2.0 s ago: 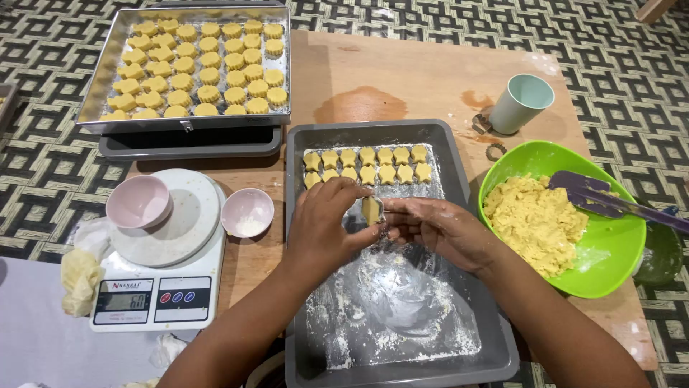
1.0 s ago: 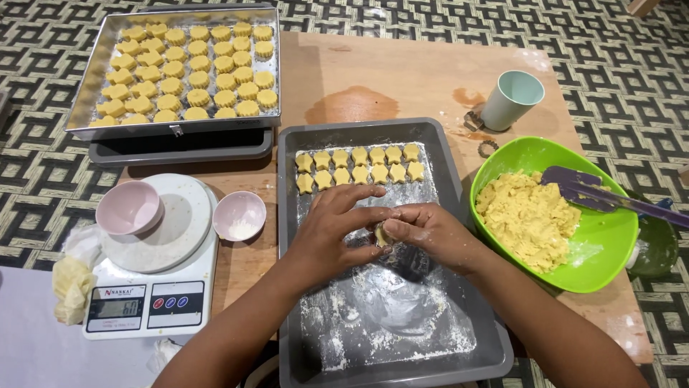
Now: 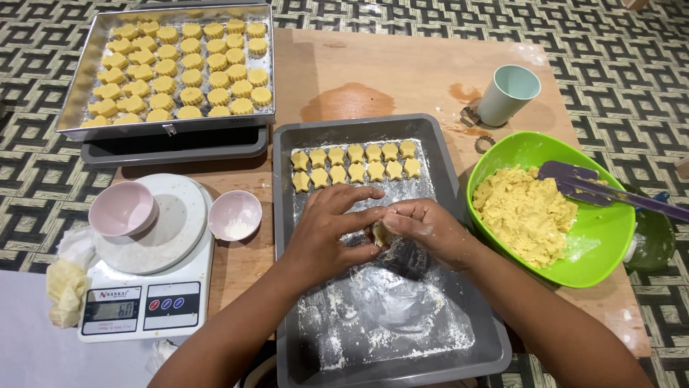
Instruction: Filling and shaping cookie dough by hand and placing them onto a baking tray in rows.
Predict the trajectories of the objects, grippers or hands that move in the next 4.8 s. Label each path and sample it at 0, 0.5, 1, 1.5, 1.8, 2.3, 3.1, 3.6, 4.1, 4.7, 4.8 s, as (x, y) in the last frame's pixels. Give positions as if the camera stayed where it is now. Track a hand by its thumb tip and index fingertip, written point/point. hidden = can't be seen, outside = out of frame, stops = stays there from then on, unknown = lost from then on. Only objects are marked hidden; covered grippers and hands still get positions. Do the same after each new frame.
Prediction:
small metal star cookie cutter: (378, 234) (381, 231) (380, 231) (377, 230) (369, 286) stops
star-shaped piece of yellow dough: (380, 233) (383, 227) (382, 228) (378, 229) (369, 287) stops
left hand: (378, 247)/(389, 214) (380, 242)/(390, 211) (381, 243)/(388, 212) (381, 249)/(384, 208) (356, 288)/(354, 258) (372, 309)/(359, 278) (366, 301)/(359, 280) (362, 302)/(362, 279) (365, 297)/(362, 280) stops
right hand: (377, 215)/(376, 232) (378, 241)/(372, 226) (378, 246)/(370, 225) (382, 223)/(370, 206) (374, 282)/(354, 246) (390, 291)/(389, 280) (426, 295)/(376, 277) (421, 302)/(374, 286) (418, 298)/(376, 290) (423, 297)/(383, 285) (417, 301)/(384, 289)

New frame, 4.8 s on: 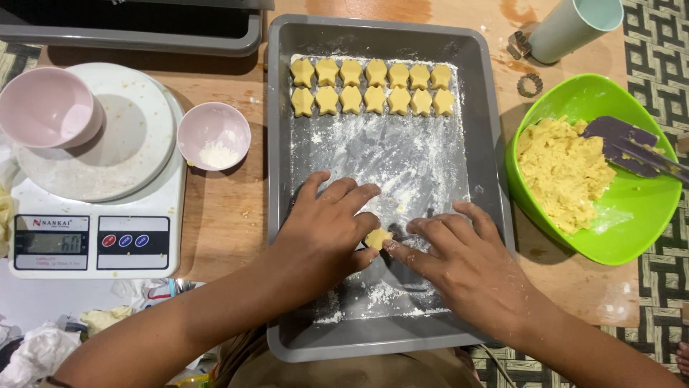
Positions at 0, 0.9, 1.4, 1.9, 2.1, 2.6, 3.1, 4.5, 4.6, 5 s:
small metal star cookie cutter: (378, 240) (373, 240) (370, 242) (375, 239) (374, 238) (374, 238) (373, 237) (400, 195) (399, 195) (393, 205)
star-shaped piece of yellow dough: (378, 239) (373, 240) (370, 242) (377, 237) (374, 238) (374, 238) (373, 237) (400, 194) (400, 194) (393, 202)
left hand: (370, 255)/(369, 229) (368, 256)/(366, 228) (370, 265)/(356, 224) (370, 270)/(358, 224) (373, 270)/(362, 221) (374, 266)/(364, 221) (373, 265)/(362, 222) (414, 238)/(413, 160) (410, 227)/(414, 162) (398, 222)/(402, 175)
right hand: (429, 262)/(392, 245) (445, 259)/(382, 226) (437, 258)/(376, 229) (433, 264)/(373, 237) (449, 266)/(384, 229) (441, 266)/(386, 234) (441, 263)/(379, 234) (419, 204)/(387, 181) (418, 203)/(387, 184) (395, 212)/(377, 194)

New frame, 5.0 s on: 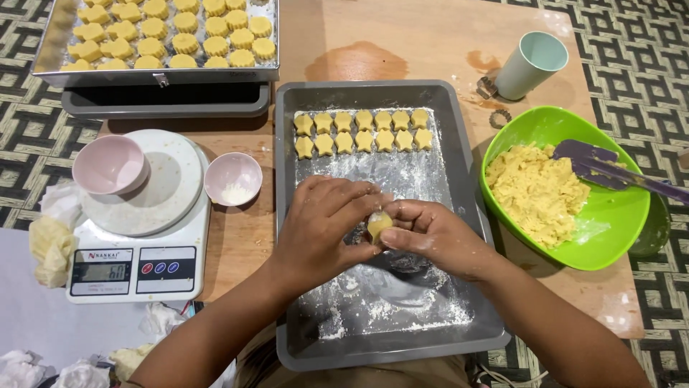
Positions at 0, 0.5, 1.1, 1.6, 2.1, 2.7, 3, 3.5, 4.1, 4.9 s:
small metal star cookie cutter: (379, 228) (374, 229) (375, 232) (377, 235) (376, 237) (370, 238) (368, 243) (370, 247) stops
star-shaped piece of yellow dough: (379, 226) (374, 228) (376, 232) (377, 235) (376, 237) (371, 236) (369, 242) (372, 247) stops
left hand: (385, 244)/(383, 203) (386, 243)/(385, 205) (388, 248)/(386, 209) (388, 252)/(388, 211) (390, 254)/(388, 215) (382, 257)/(391, 214) (387, 257)/(392, 220) (392, 260)/(395, 225) stops
right hand: (381, 234)/(367, 221) (401, 212)/(375, 220) (399, 219)/(380, 237) (397, 223)/(382, 240) (397, 227)/(377, 240) (403, 220)/(374, 239) (398, 226)/(376, 242) (393, 225)/(370, 246) (397, 232)/(380, 247) (385, 230)/(389, 249)

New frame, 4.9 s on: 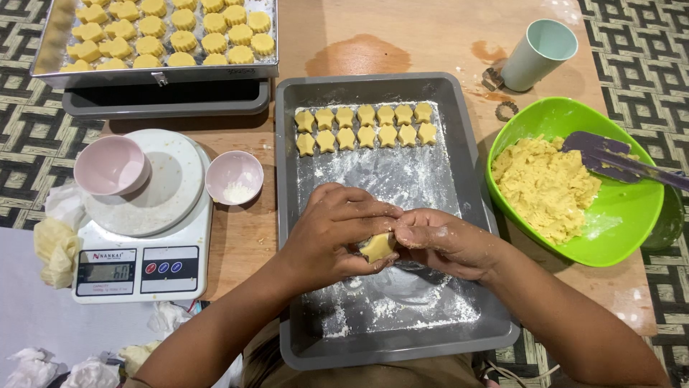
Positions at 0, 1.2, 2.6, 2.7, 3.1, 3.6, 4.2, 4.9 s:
small metal star cookie cutter: (377, 248) (376, 251) (369, 249) (369, 249) (365, 238) (355, 215) (306, 244) (260, 273)
star-shaped piece of yellow dough: (378, 248) (377, 252) (371, 252) (372, 252) (372, 241) (375, 228) (373, 231) (337, 203)
left hand: (396, 257)/(400, 225) (397, 259)/(400, 228) (398, 261)/(399, 226) (397, 261)/(398, 226) (390, 245)/(388, 210) (359, 214)/(356, 194) (325, 246)/(322, 215) (288, 260)/(273, 241)
right hand: (389, 227)/(394, 246) (395, 235)/(385, 251) (407, 229)/(380, 248) (406, 233)/(383, 250) (400, 219)/(364, 226) (390, 227)/(367, 207) (379, 250)/(365, 211) (332, 215)/(337, 209)

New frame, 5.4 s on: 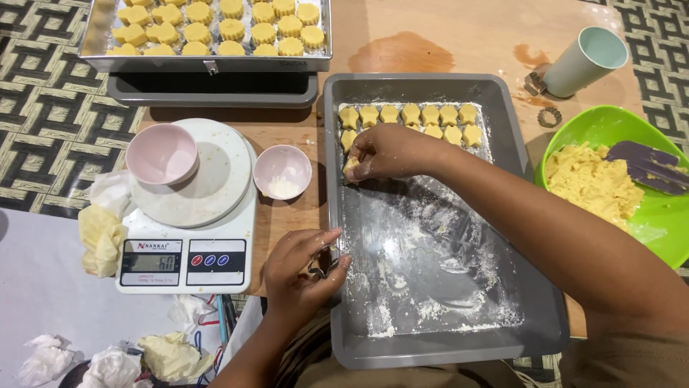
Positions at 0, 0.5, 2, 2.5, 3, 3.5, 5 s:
small metal star cookie cutter: (322, 262) (321, 262) (423, 239) (418, 248) stops
small lump of yellow dough: hidden hidden hidden hidden hidden (580, 198) (641, 176)
left hand: (345, 255)/(336, 232) (346, 255)/(336, 231) (442, 254)/(440, 209) (425, 265)/(415, 245) (438, 262)/(428, 234) (431, 263)/(425, 234) (430, 265)/(420, 235)
right hand: (347, 179)/(358, 171) (355, 165)/(358, 148) (514, 274)/(515, 248) (680, 200)/(686, 177) (563, 211)/(585, 173) (606, 215)/(586, 207) (624, 175)/(636, 147)

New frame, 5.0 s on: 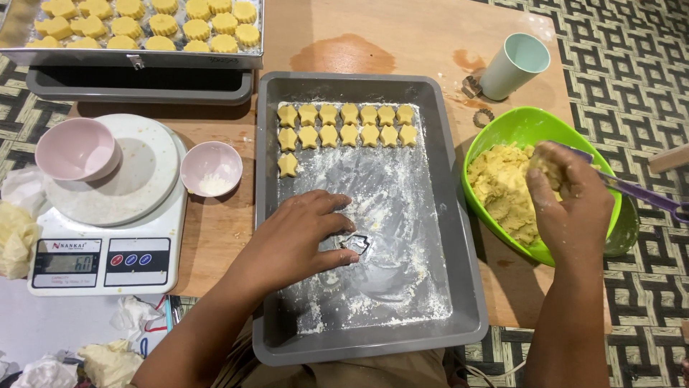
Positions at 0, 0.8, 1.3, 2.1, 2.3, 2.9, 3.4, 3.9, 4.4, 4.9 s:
small lump of yellow dough: (547, 172) (540, 183) (522, 194) (542, 182) (552, 177) (551, 176) (568, 181) (562, 173) (566, 174) (391, 226)
right hand: (533, 172)/(542, 146) (522, 182)/(526, 156) (510, 193)/(505, 171) (543, 172)/(543, 161) (554, 169)/(556, 150) (554, 168)/(548, 158) (551, 167)/(565, 154) (567, 163)/(585, 128) (588, 154)/(576, 141) (384, 237)/(356, 218)

